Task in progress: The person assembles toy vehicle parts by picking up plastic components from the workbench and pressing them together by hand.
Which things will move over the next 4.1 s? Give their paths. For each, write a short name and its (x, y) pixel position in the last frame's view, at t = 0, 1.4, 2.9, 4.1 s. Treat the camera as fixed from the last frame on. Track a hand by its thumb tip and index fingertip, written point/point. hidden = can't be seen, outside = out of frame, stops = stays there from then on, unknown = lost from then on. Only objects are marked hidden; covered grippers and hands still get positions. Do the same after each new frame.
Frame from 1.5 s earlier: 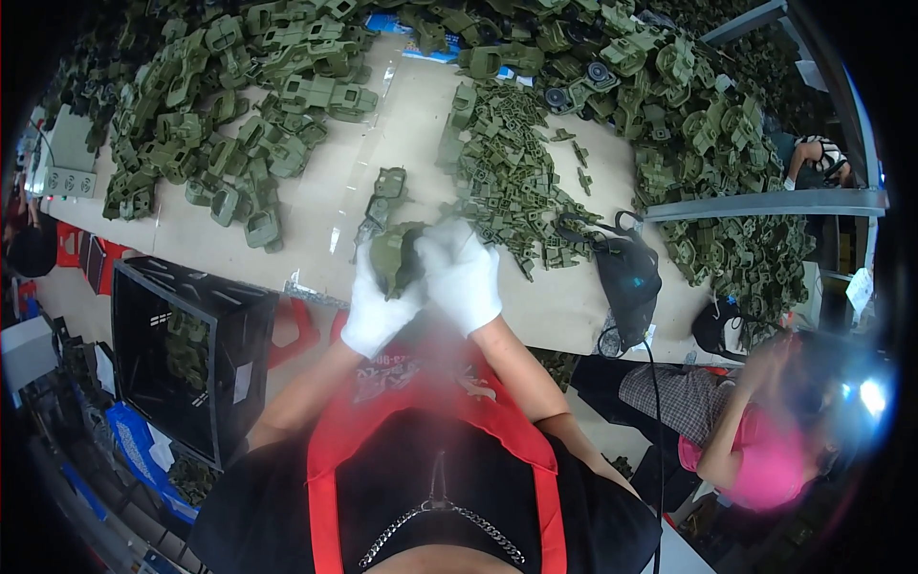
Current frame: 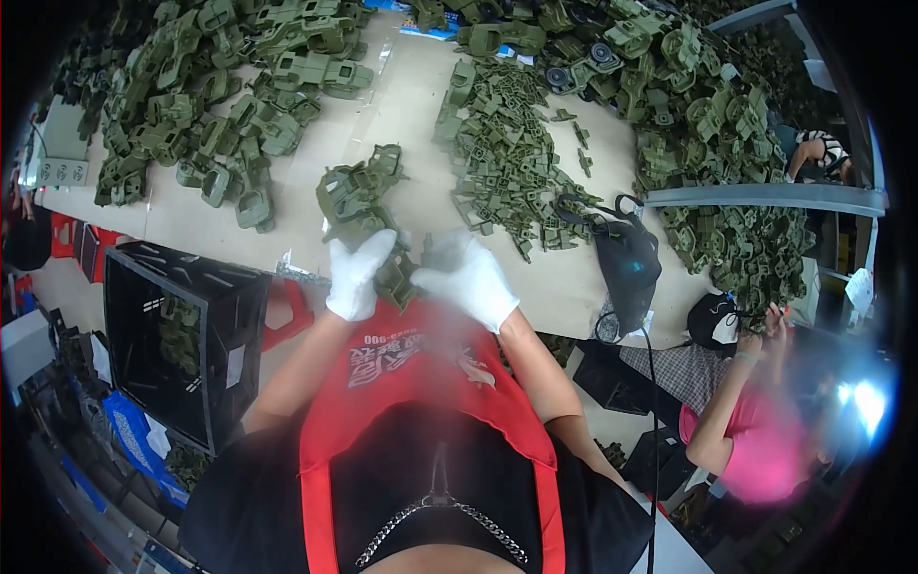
green toy truck body: (366, 230) (381, 260) (315, 265) (358, 254)
flat green toy chassis: (382, 169) (382, 169) (379, 207) (348, 271)
left hand: (386, 234)/(385, 213) (413, 276)/(403, 243) (285, 225)/(312, 216) (374, 266)/(391, 209)
right hand: (416, 273)/(430, 251) (439, 300)/(441, 284) (380, 217)/(384, 215) (399, 246)/(418, 168)

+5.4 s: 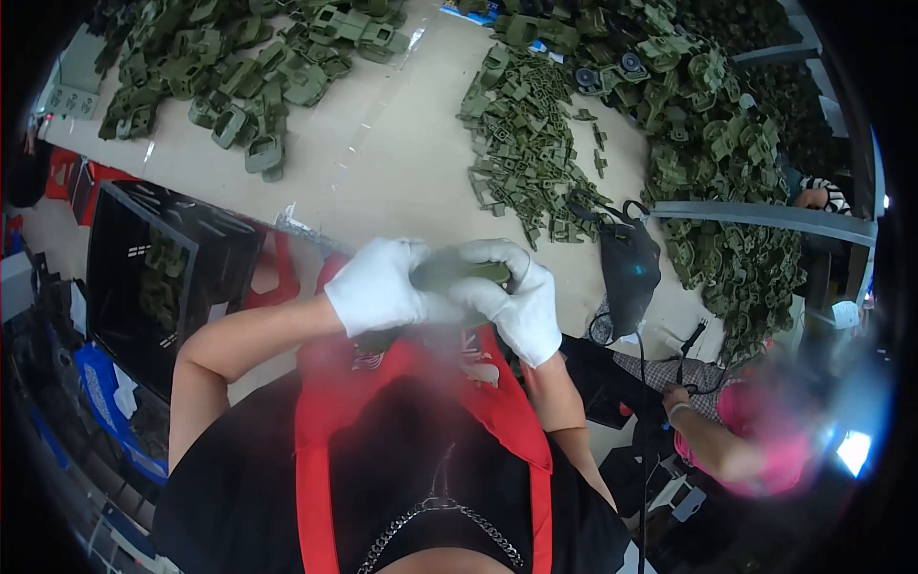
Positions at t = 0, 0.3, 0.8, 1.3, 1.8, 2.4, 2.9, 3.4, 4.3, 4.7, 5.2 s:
green toy truck body: (445, 280) (461, 266) (427, 266) (418, 271) (385, 268) (398, 266) (488, 265) (670, 278) (660, 307) stops
green toy truck body: (267, 136) (267, 136) (267, 136) (267, 136) (267, 136) (267, 136) (267, 136) (267, 136) (267, 129) (344, 138) (351, 188)
black pouch with strap: (628, 273) (628, 273) (628, 273) (628, 273) (628, 273) (628, 273) (628, 273) (628, 273) (604, 232) stops
left hand: (457, 312)/(448, 269) (397, 291)/(398, 200) (379, 277)/(384, 222) (364, 287)/(374, 233) (399, 308)/(405, 245) (409, 295)/(401, 256) (467, 278)/(501, 219) (449, 216)/(441, 176) (295, 148)/(257, 153) (328, 164)/(314, 152) (333, 224)/(338, 177)
right hand: (456, 290)/(462, 249) (531, 257)/(536, 233) (530, 234)/(526, 206) (506, 244)/(485, 232) (381, 290)/(383, 245) (407, 285)/(416, 241) (438, 295)/(465, 247) (687, 297)/(674, 280) (602, 174)/(609, 168) (352, 168)/(361, 140) (367, 213)/(366, 191)

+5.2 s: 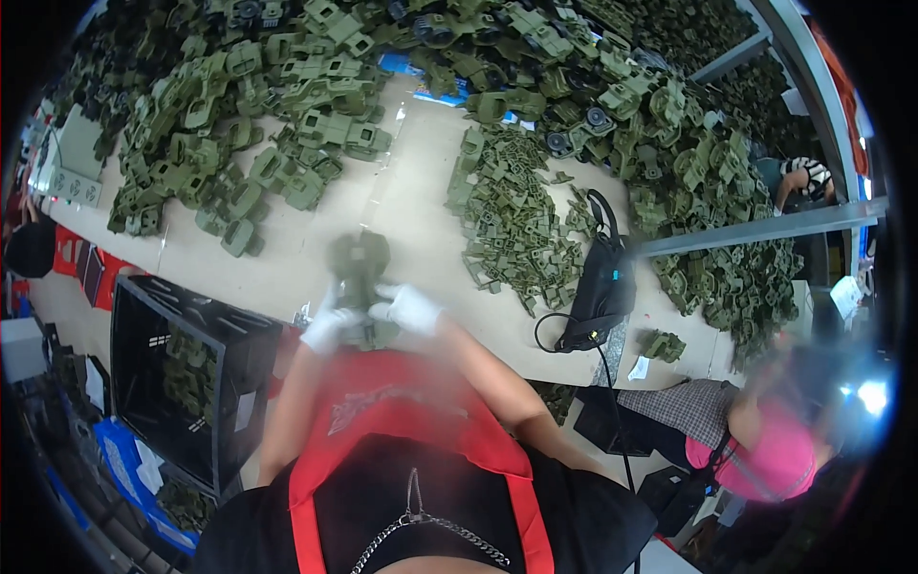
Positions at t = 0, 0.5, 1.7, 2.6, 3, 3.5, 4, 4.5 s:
green toy truck body: (360, 284) (350, 290) (374, 287) (379, 308) (378, 295) (372, 313) (371, 321) (328, 313)
left hand: (347, 319)/(346, 274) (338, 269)/(369, 275) (394, 301)/(369, 265) (390, 297)/(382, 271) (384, 290)/(392, 285) (391, 321)/(384, 305) (393, 342)/(390, 316) (344, 321)/(343, 300)
right hand: (377, 306)/(373, 284) (496, 182)/(504, 178) (399, 274)/(411, 270) (449, 285)/(470, 265) (490, 284)/(495, 272) (420, 345)/(424, 333) (409, 354)/(413, 345) (374, 326)/(378, 319)

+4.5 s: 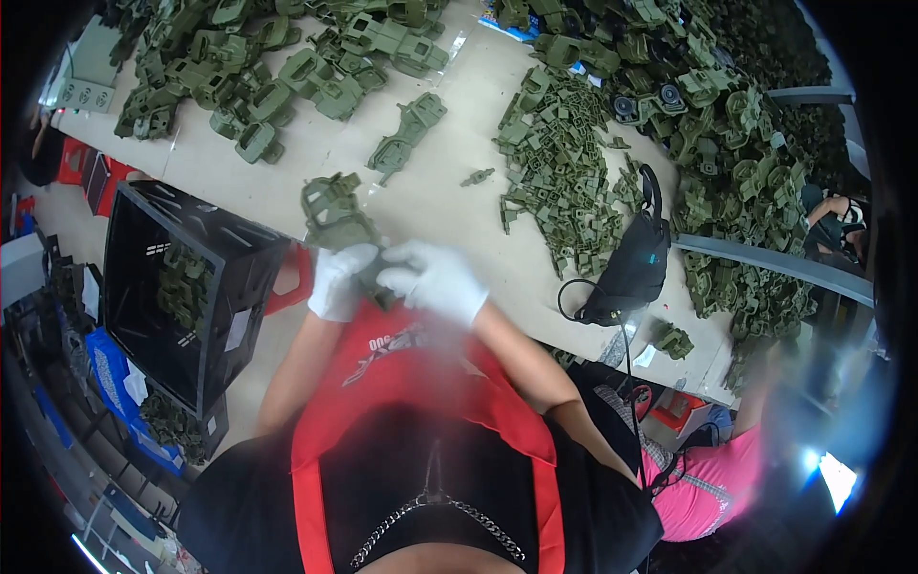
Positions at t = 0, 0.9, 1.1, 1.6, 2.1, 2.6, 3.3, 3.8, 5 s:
green toy truck body: (349, 237) (398, 221) (396, 219) (420, 218) (475, 290) (471, 287) (426, 287) (424, 284) (686, 304)
flat green toy chassis: (406, 135) (398, 200) (393, 198) (418, 211) hidden hidden hidden hidden hidden
left hand: (366, 248)/(368, 224) (385, 241)/(407, 194) (416, 227)/(414, 183) (422, 286)/(432, 256) (462, 326)/(460, 261) (474, 317)/(456, 268) (429, 315)/(429, 266) (426, 313)/(430, 262) (441, 54)/(440, 64)
right hand: (398, 258)/(402, 250) (435, 219)/(435, 196) (419, 220)/(426, 184) (464, 249)/(473, 199) (493, 319)/(491, 255) (500, 285)/(500, 243) (421, 315)/(431, 277) (433, 320)/(432, 267) (698, 320)/(687, 312)

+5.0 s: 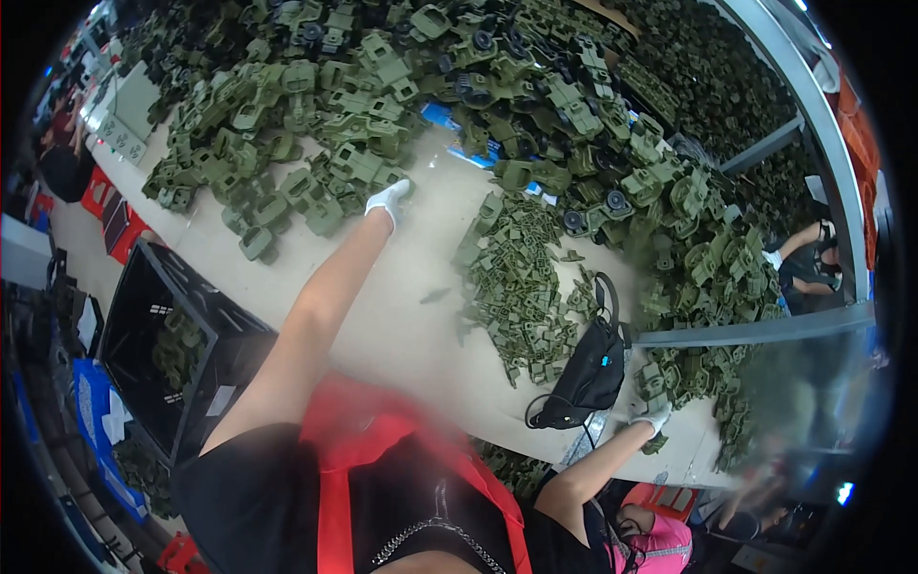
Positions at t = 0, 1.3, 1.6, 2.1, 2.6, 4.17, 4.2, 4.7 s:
green toy truck body: (367, 169) (452, 264) (435, 301) (411, 332) (438, 328) (358, 328) (361, 329) (381, 346)
left hand: (405, 179)/(406, 188) (424, 325)/(457, 330) (436, 326)/(416, 260) (356, 301)/(387, 281) (414, 360)/(424, 295) (340, 324)/(367, 310) (350, 320)/(372, 311) (395, 327)/(386, 303)
right hand: (669, 400)/(658, 395) (445, 306)/(455, 267) (431, 324)/(443, 297) (431, 344)/(443, 310) (422, 356)/(432, 316) (413, 308)/(426, 295) (427, 299)/(439, 289) (412, 327)/(408, 307)

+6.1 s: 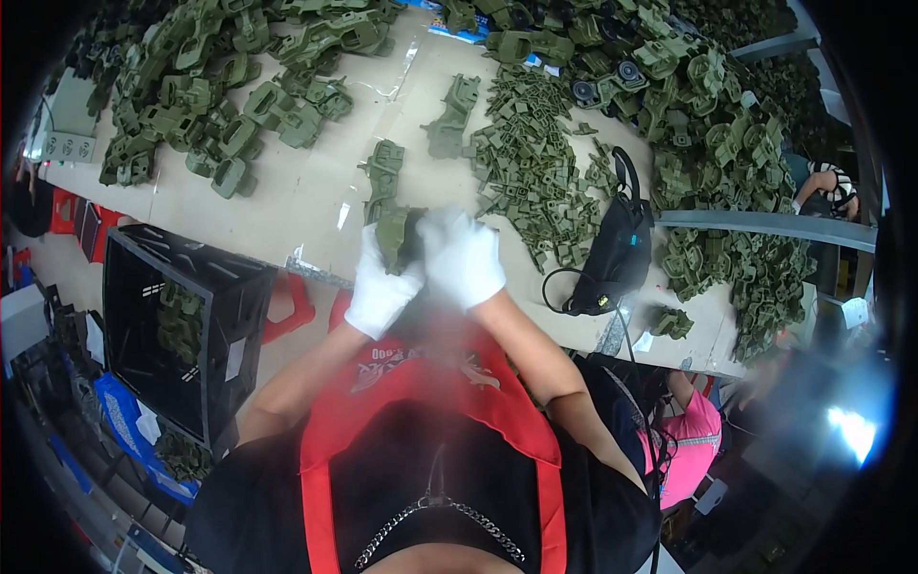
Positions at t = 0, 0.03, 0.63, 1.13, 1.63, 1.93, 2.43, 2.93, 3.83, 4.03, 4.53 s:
green toy truck body: (400, 241) (400, 237) (370, 245) (373, 270) (361, 265) (319, 254) (351, 243) (355, 229) (367, 224) (412, 273) (426, 299)
flat green toy chassis: (382, 177) (382, 177) (382, 177) (382, 177) (382, 177) (380, 188) (350, 222) (352, 212) (367, 218) hidden hidden
left hand: (418, 258)/(399, 221) (419, 256)/(398, 219) (377, 245)/(376, 228) (388, 285)/(385, 260) (380, 273)/(376, 249) (306, 249)/(313, 228) (314, 247)/(357, 205) (312, 245)/(362, 185) (342, 236)/(361, 197) (372, 312)/(360, 265) (438, 344)/(420, 279)
right hand: (423, 234)/(425, 223) (421, 231)/(424, 219) (471, 252)/(465, 240) (420, 298)/(427, 289) (402, 287)/(410, 282) (383, 172)/(394, 164) (379, 228)/(377, 210) (380, 216)/(380, 191) (411, 240)/(409, 190) (440, 296)/(433, 230) (439, 322)/(429, 259)

